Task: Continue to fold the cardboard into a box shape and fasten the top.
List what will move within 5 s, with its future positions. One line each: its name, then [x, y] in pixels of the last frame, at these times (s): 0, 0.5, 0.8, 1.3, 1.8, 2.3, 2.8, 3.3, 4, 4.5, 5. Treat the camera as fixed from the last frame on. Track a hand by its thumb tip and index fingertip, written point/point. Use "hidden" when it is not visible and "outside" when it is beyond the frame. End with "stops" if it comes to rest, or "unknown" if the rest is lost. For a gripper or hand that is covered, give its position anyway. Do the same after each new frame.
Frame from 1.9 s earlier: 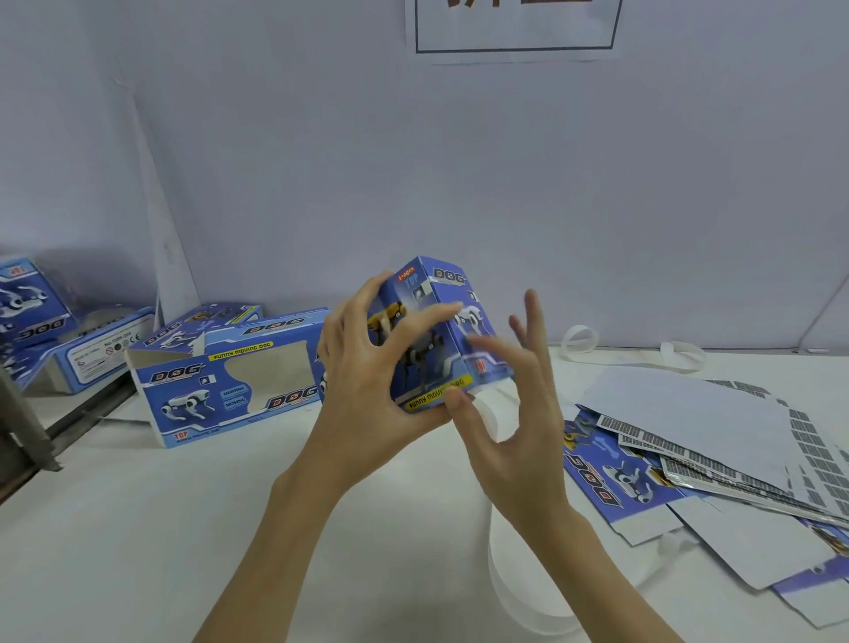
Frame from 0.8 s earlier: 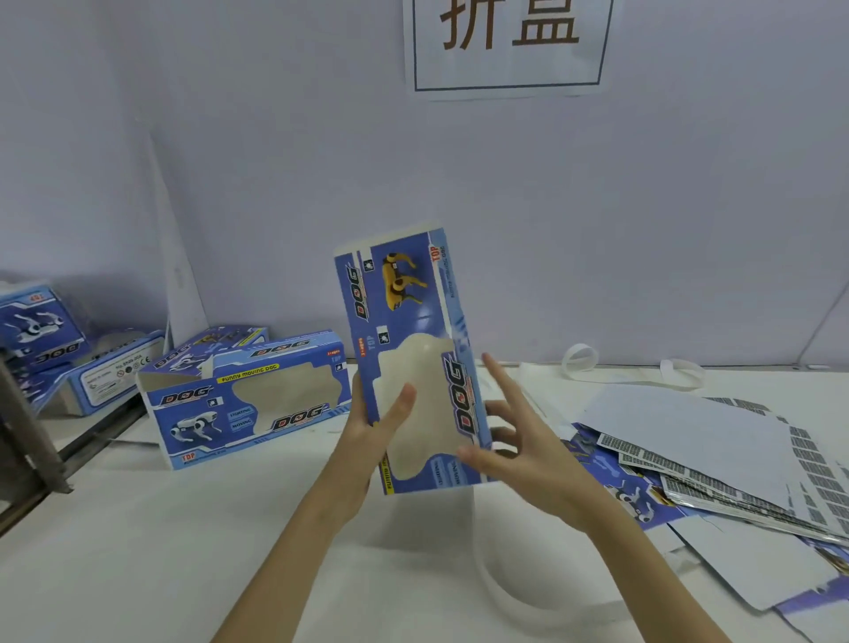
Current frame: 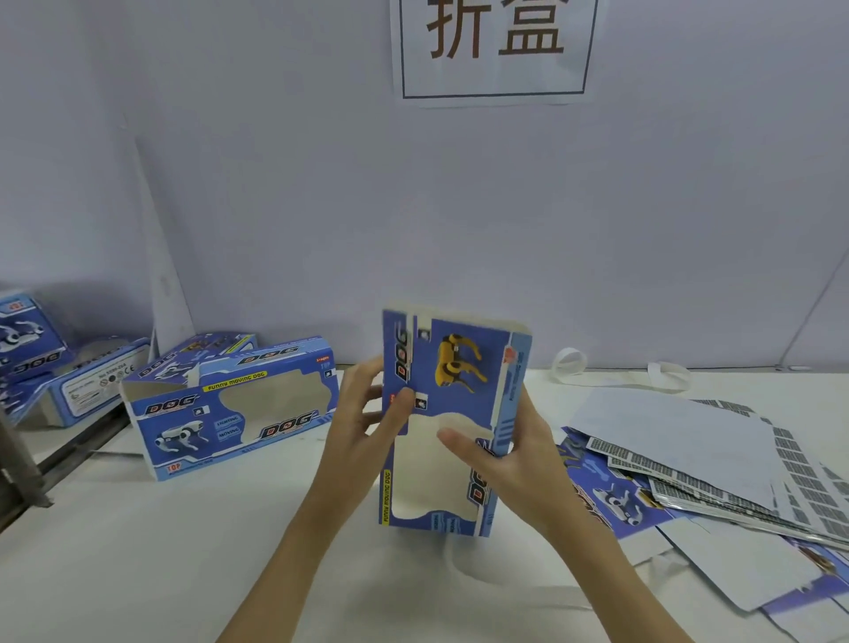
blue robot dog toy box: [448, 424] [422, 417] [464, 427] [448, 468] [454, 469] [454, 469] [455, 472] [457, 468] [456, 467] [456, 462] [447, 451]
left hand: [410, 389]/[405, 360] [416, 385]/[369, 347] [417, 391]/[398, 350] [419, 389]/[405, 368] [416, 391]/[403, 387] [429, 385]/[400, 393] [409, 393]/[422, 387] [422, 395]/[426, 384] [433, 392]/[436, 388] [444, 412]/[402, 339] [426, 409]/[402, 346]
right hand: [443, 424]/[473, 369] [429, 432]/[467, 369] [418, 435]/[501, 363] [482, 412]/[495, 375] [482, 400]/[496, 379] [477, 406]/[506, 371] [506, 413]/[500, 390] [504, 407]/[495, 382] [491, 388]/[471, 382] [513, 384]/[495, 347] [468, 411]/[498, 359]

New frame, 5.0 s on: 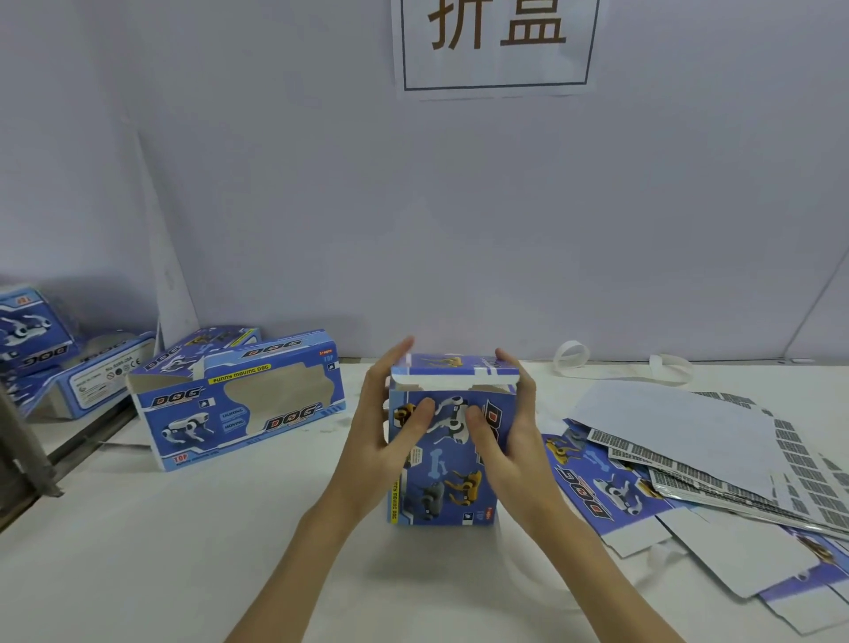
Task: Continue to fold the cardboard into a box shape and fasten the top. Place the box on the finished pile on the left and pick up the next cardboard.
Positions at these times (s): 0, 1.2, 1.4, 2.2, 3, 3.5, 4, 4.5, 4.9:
blue robot dog toy box: [448, 441] [449, 369] [402, 373] [391, 409] [364, 358] [34, 267] [133, 412] stops
blue robot dog toy box: [613, 488] [613, 488] [613, 488] [613, 488] [613, 488] [613, 488] [613, 488] [612, 485] [559, 466]
long white paper strip: [520, 581] [520, 581] [520, 581] [520, 581] [520, 581] [520, 581] [520, 581] [520, 581] [526, 491]
left hand: [428, 400]/[404, 338] [417, 385]/[412, 376] [384, 377]/[382, 368] [376, 393]/[378, 380] [359, 373]/[359, 357] [310, 404]/[343, 416] [342, 410]/[363, 418] [380, 419]/[398, 436] [483, 434]/[496, 433]
right hand: [469, 402]/[499, 350] [490, 382]/[501, 358] [433, 438]/[458, 364] [428, 466]/[428, 397] [432, 434]/[457, 374] [244, 300]/[273, 279] [372, 398]/[359, 393] [535, 455]/[570, 430] [539, 440]/[534, 425]

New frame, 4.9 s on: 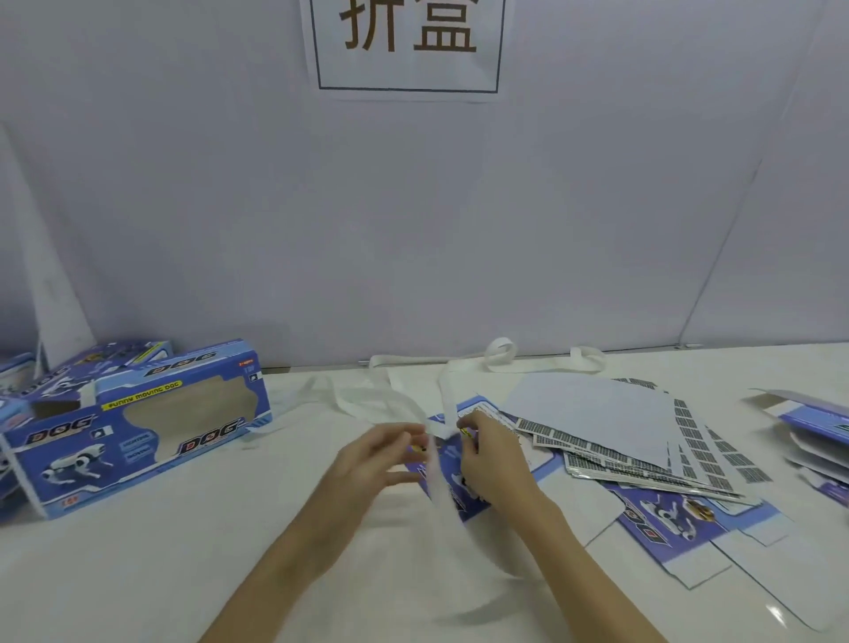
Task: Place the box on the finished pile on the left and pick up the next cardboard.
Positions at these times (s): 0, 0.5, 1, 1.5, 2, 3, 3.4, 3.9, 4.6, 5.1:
blue robot dog toy box: [484, 460] [468, 460] [476, 391] [475, 363] [448, 395] [402, 387] [386, 383] [365, 367] [391, 374] [390, 376]
long white paper strip: [438, 491] [397, 448] [402, 537] [402, 537] [331, 490] [330, 603] stops
left hand: [407, 436]/[422, 434] [455, 494]/[450, 477] [400, 464]/[387, 429] [384, 423]/[374, 378] [295, 410]/[304, 428] [305, 387]/[306, 383] [409, 434]/[314, 356] [378, 406]/[269, 328] [392, 450]/[319, 342] [360, 421]/[326, 350]
right hand: [468, 437]/[463, 423] [474, 440]/[531, 418] [519, 391]/[520, 396] [511, 385]/[515, 372] [505, 390]/[500, 376] [459, 388]/[456, 375] [431, 399]/[436, 375] [428, 357]/[447, 317] [404, 337]/[416, 333] [410, 320]/[404, 318]

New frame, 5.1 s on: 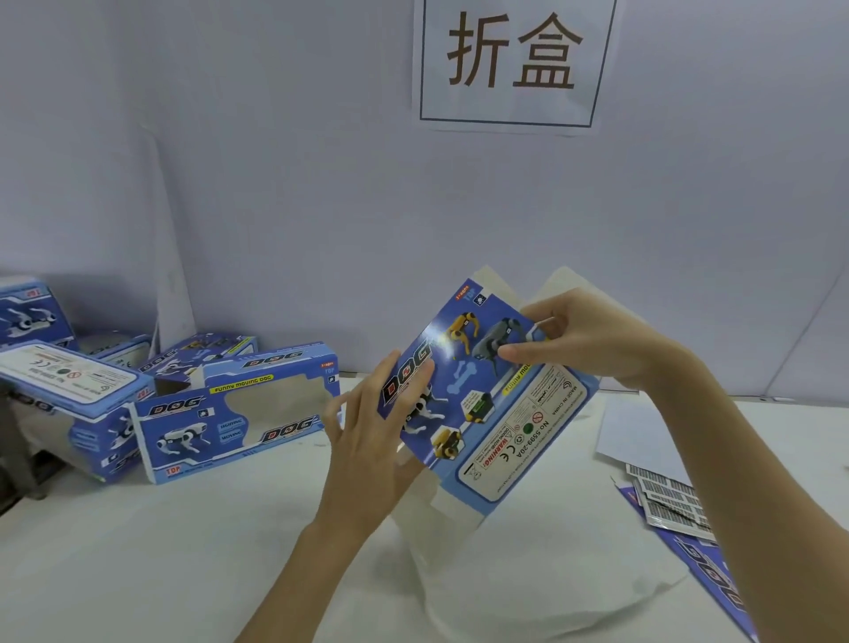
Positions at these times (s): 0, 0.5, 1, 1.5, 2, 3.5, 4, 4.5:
blue robot dog toy box: [488, 395] [469, 419] [473, 434] [483, 431] [507, 406] [464, 410] [439, 408] [426, 431]
left hand: [435, 434]/[415, 363] [402, 447]/[402, 385] [440, 460]/[430, 382] [460, 440]/[439, 374] [410, 440]/[444, 390] [440, 423]/[432, 399] [464, 410]/[461, 376] [431, 415]/[422, 386]
right hand: [505, 343]/[494, 340] [505, 335]/[506, 317] [484, 406]/[485, 389] [489, 404]/[495, 391] [506, 389]/[527, 364] [454, 418]/[530, 341] [431, 443]/[472, 368] [456, 420]/[512, 358]

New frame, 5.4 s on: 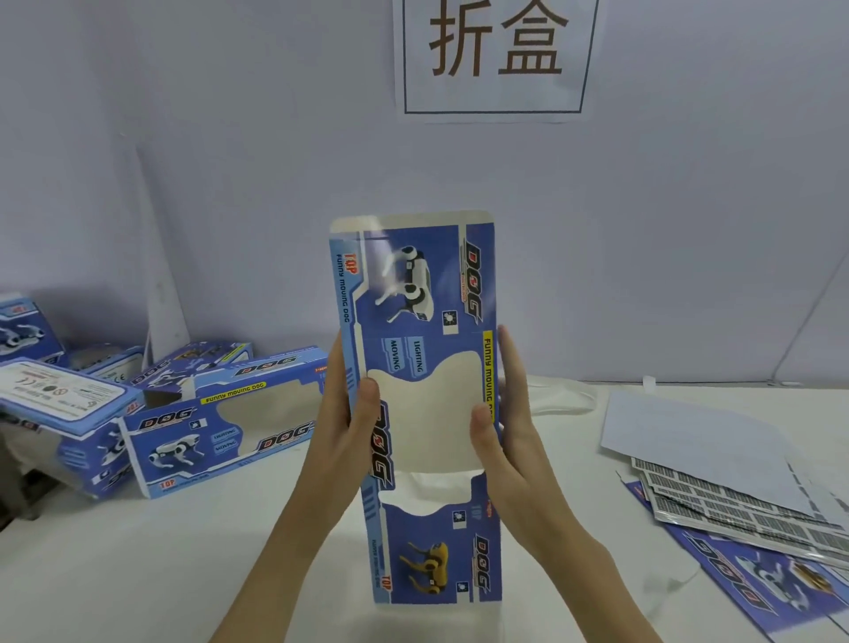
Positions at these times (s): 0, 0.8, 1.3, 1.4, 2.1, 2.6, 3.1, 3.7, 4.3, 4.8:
blue robot dog toy box: [424, 408] [450, 428] [447, 433] [453, 433] [412, 424] [397, 422] [414, 379] [423, 417] [430, 438] [444, 442]
left hand: [368, 376]/[350, 332] [427, 389]/[382, 319] [427, 396]/[398, 348] [430, 400]/[401, 350] [354, 373]/[342, 343] [372, 392]/[401, 388] [454, 421]/[341, 338] [398, 382]/[349, 319] [393, 386]/[358, 348] [375, 358]/[376, 331]
right hand: [472, 395]/[498, 328] [478, 383]/[508, 331] [477, 380]/[504, 342] [479, 376]/[506, 340] [460, 433]/[460, 404] [443, 440]/[431, 413] [416, 435]/[478, 354] [491, 410]/[522, 333] [461, 375]/[477, 337] [494, 364]/[529, 328]

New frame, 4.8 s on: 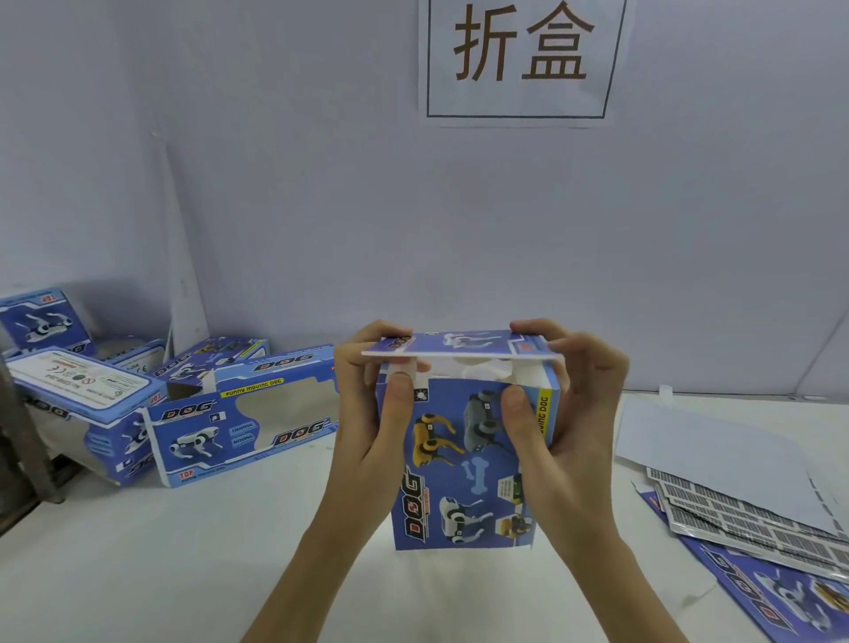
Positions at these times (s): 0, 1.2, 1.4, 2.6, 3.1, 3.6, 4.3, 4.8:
blue robot dog toy box: [464, 444] [477, 439] [479, 440] [445, 420] [430, 418] [434, 419] [419, 409] [416, 399]
left hand: [399, 358]/[399, 331] [431, 376]/[436, 346] [440, 378]/[442, 353] [487, 481]/[444, 346] [480, 476]/[440, 342] [483, 473]/[446, 346] [476, 462]/[430, 336] [480, 443]/[408, 326]
right hand: [517, 369]/[551, 334] [537, 387]/[529, 351] [537, 381]/[528, 354] [497, 404]/[518, 370] [502, 395]/[504, 352] [498, 398]/[496, 357] [509, 400]/[503, 341] [502, 408]/[496, 356]

